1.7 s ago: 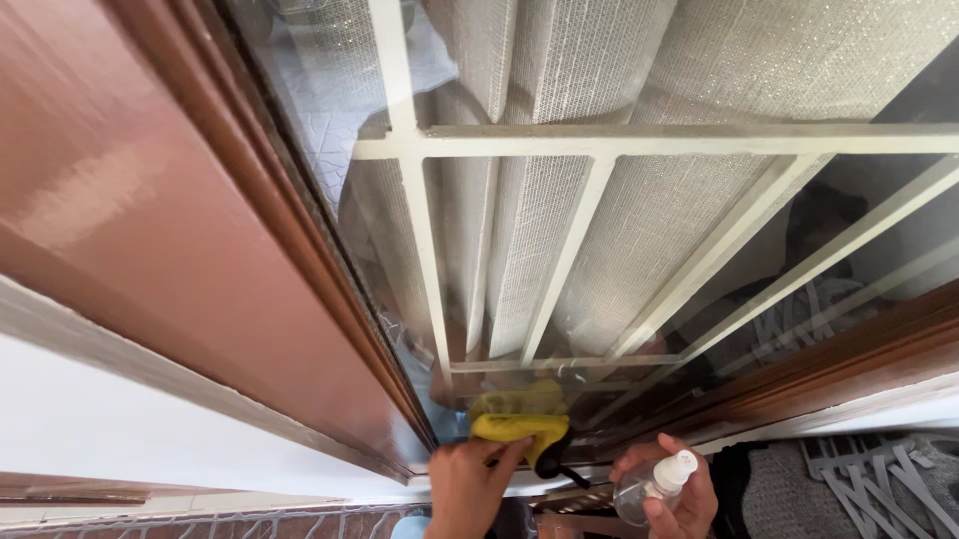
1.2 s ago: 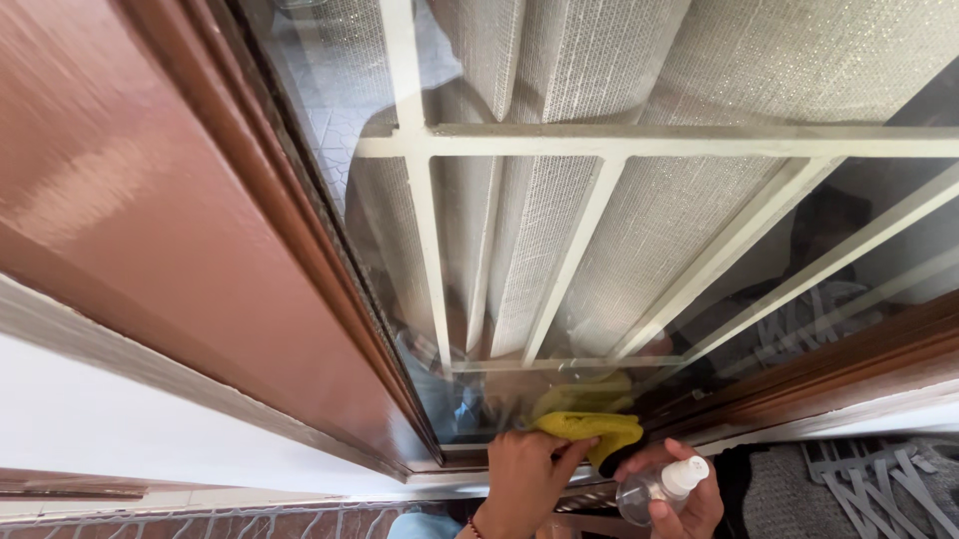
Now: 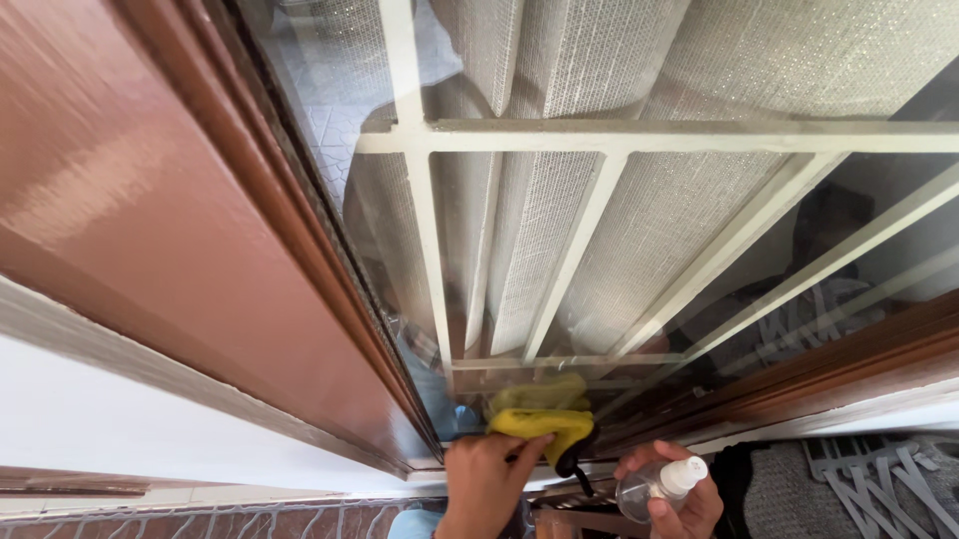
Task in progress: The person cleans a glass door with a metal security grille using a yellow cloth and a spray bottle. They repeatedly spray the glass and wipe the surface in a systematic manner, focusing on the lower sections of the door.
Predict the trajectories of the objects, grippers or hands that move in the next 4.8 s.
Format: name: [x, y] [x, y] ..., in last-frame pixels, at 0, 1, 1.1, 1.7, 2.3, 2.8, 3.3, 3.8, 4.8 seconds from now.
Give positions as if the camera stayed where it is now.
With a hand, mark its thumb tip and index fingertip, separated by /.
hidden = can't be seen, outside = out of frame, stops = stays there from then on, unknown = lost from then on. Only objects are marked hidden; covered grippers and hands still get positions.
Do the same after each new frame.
yellow cloth with black trim: [547, 428] [553, 420] [578, 416] [536, 427] [593, 427] [555, 412] [553, 432] [591, 414] [588, 416]
small clear spray bottle: [656, 488] [655, 492] [658, 494] [660, 490] [659, 493] [655, 496] [665, 497] [667, 499] [678, 498]
left hand: [549, 436]/[529, 447] [555, 431]/[540, 432] [580, 430]/[565, 433] [534, 434]/[521, 437] [592, 438]/[581, 440] [558, 426]/[546, 421] [552, 443]/[539, 443] [592, 428]/[581, 430] [590, 428]/[573, 437]
right hand: [658, 490]/[661, 444] [657, 495]/[659, 448] [660, 498]/[665, 452] [662, 490]/[664, 447] [659, 495]/[665, 449] [656, 505]/[660, 452] [671, 496]/[671, 454] [672, 505]/[676, 456] [682, 503]/[685, 455]

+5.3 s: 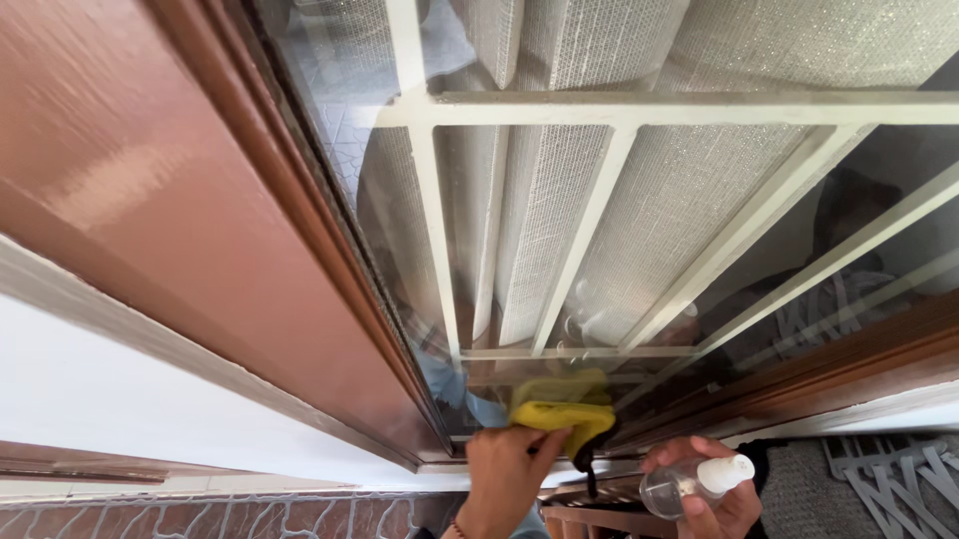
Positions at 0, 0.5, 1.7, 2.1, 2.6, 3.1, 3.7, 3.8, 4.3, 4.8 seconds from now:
yellow cloth with black trim: [568, 419] [626, 406] [631, 416] [614, 411] [618, 407] [679, 413] [679, 407] [676, 409] [675, 401] [659, 411]
small clear spray bottle: [688, 485] [688, 490] [647, 499] [619, 486] [618, 465] [560, 467] [568, 493] [570, 493] [569, 500] [569, 490]
left hand: [565, 428]/[554, 431] [625, 422]/[605, 433] [629, 428]/[611, 434] [590, 473]/[600, 440] [615, 507]/[608, 434] [554, 500]/[559, 437] [565, 520]/[575, 461] [567, 521]/[574, 462] [573, 532]/[573, 466] [561, 522]/[576, 459]
right hand: [694, 485]/[698, 440] [694, 494]/[697, 447] [646, 521]/[639, 459] [621, 492]/[616, 455] [630, 478]/[625, 440] [651, 427]/[678, 410] [618, 424]/[677, 414] [614, 422]/[674, 414] [622, 415]/[677, 407] [614, 421]/[659, 414]

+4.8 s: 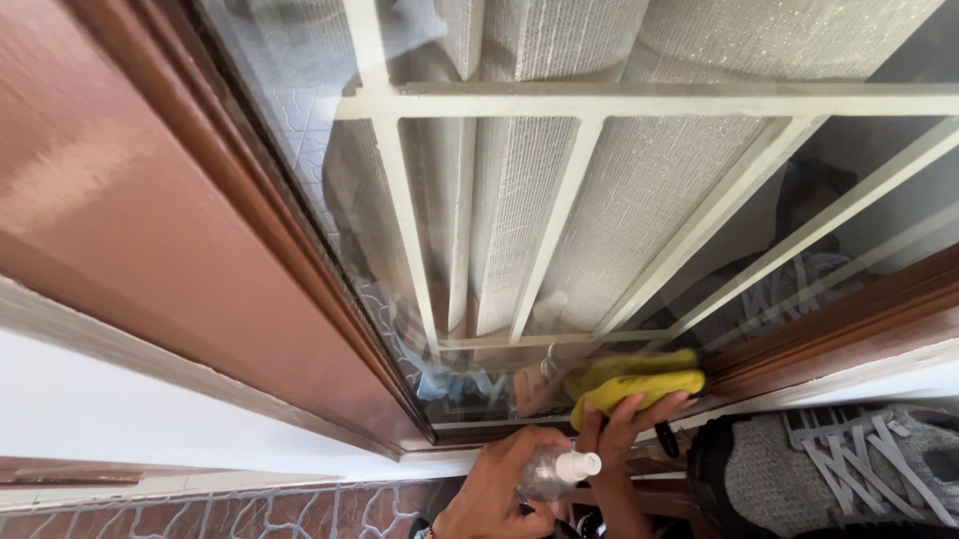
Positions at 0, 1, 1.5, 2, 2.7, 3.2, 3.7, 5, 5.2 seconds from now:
yellow cloth with black trim: [638, 391] [602, 396] [628, 395] [618, 399] [626, 398] [619, 395] [627, 396] [587, 398] [552, 392]
small clear spray bottle: [553, 472] [537, 475] [534, 473] [531, 445] [533, 463] [531, 463] [533, 445] [470, 469] [462, 459]
left hand: [546, 503]/[559, 441] [546, 500]/[541, 426] [539, 496]/[551, 435] [542, 465]/[541, 403] [557, 481]/[541, 415] [547, 474]/[538, 413] [553, 444]/[544, 406] [481, 477]/[471, 422] [480, 465]/[460, 415]
right hand: [596, 403]/[639, 393] [552, 412]/[584, 403] [579, 408]/[625, 397] [579, 409]/[612, 400] [585, 407]/[624, 397] [574, 405]/[609, 396] [586, 410]/[625, 396] [551, 407]/[587, 396] [516, 405]/[532, 398]

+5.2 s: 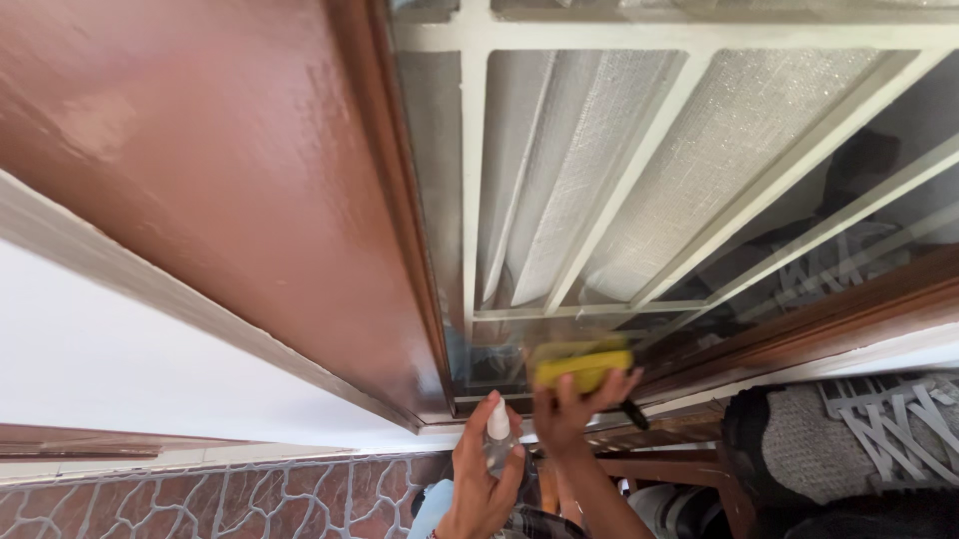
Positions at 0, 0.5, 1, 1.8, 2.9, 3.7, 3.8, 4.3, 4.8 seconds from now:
yellow cloth with black trim: [584, 370] [585, 382] [516, 394] [484, 399] [478, 392] [481, 401] [498, 403] [493, 386] [564, 369]
small clear spray bottle: [499, 439] [470, 448] [464, 453] [454, 462] [460, 462] [467, 465] [470, 468] [484, 463] [491, 465]
left hand: [516, 443]/[495, 395] [493, 451]/[470, 404] [488, 456]/[464, 409] [478, 462]/[445, 422] [485, 463]/[452, 424] [492, 468]/[459, 431] [492, 469]/[463, 430] [505, 465]/[475, 427] [513, 469]/[487, 430]
right hand: [546, 384]/[565, 376] [552, 394]/[578, 381] [515, 402]/[506, 402] [488, 413]/[470, 407] [467, 420]/[458, 403] [473, 424]/[464, 413] [494, 422]/[482, 415] [485, 414]/[474, 400] [543, 386]/[543, 381]

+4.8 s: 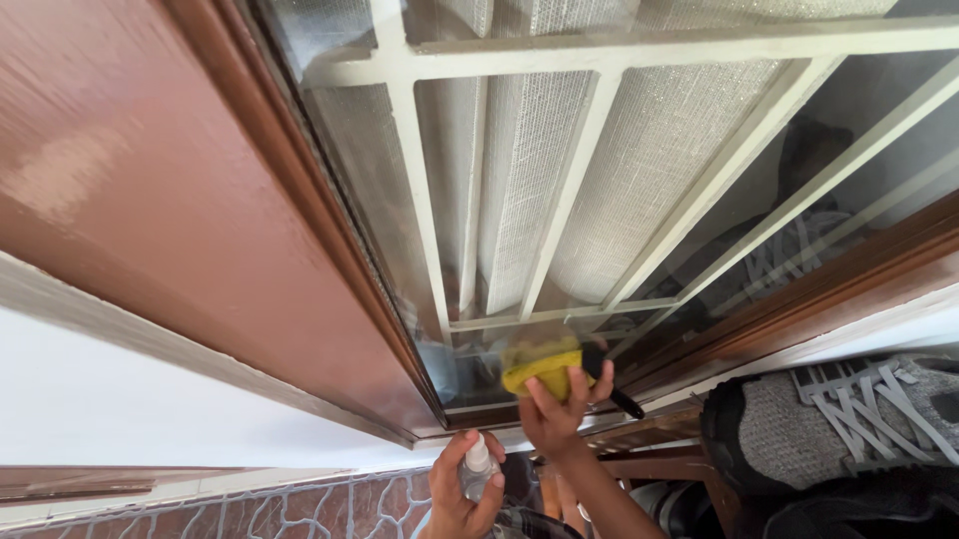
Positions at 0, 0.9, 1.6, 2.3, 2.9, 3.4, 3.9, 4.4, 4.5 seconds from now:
yellow cloth with black trim: [550, 371] [542, 373] [511, 378] [544, 378] [579, 368] [601, 372] [577, 378] [645, 358] [627, 357]
small clear spray bottle: [478, 467] [500, 455] [508, 460] [508, 468] [522, 470] [522, 474] [529, 476] stops
left hand: [500, 470]/[472, 432] [527, 452]/[485, 403] [521, 471]/[501, 421] [526, 482]/[503, 427] [539, 492]/[519, 423] [539, 487]/[516, 427] [549, 491]/[524, 432] [544, 490]/[528, 429] [552, 491]/[535, 430]
right hand: [530, 388]/[529, 383] [519, 399]/[520, 386] [503, 413]/[494, 394] [523, 396]/[517, 390] [552, 385]/[551, 374] [573, 386]/[580, 374] [548, 391]/[554, 382] [603, 370]/[628, 356] [585, 372]/[604, 360]

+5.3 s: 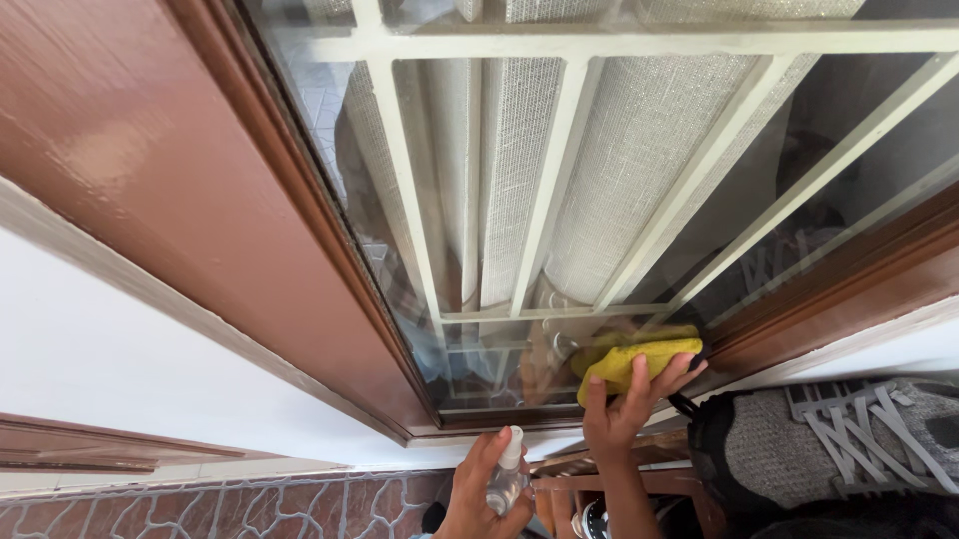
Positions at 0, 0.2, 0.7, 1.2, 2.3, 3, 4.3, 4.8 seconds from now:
yellow cloth with black trim: [638, 364] [621, 362] [644, 361] [605, 372] [643, 362] [639, 362] [636, 362] [608, 376]
small clear spray bottle: [506, 473] [509, 474] [541, 446] [546, 422] [537, 430] [531, 430] [521, 424] [497, 428]
left hand: [525, 490]/[507, 428] [523, 493]/[513, 429] [562, 470]/[549, 395] [560, 444]/[556, 366] [552, 451]/[545, 377] [546, 451]/[544, 380] [538, 440]/[525, 377] [520, 440]/[495, 379]
right hand: [599, 374]/[637, 354] [584, 374]/[607, 359] [608, 370]/[640, 353] [575, 384]/[588, 370] [608, 375]/[636, 353] [610, 379]/[632, 354] [606, 373]/[639, 353] [586, 383]/[607, 370]

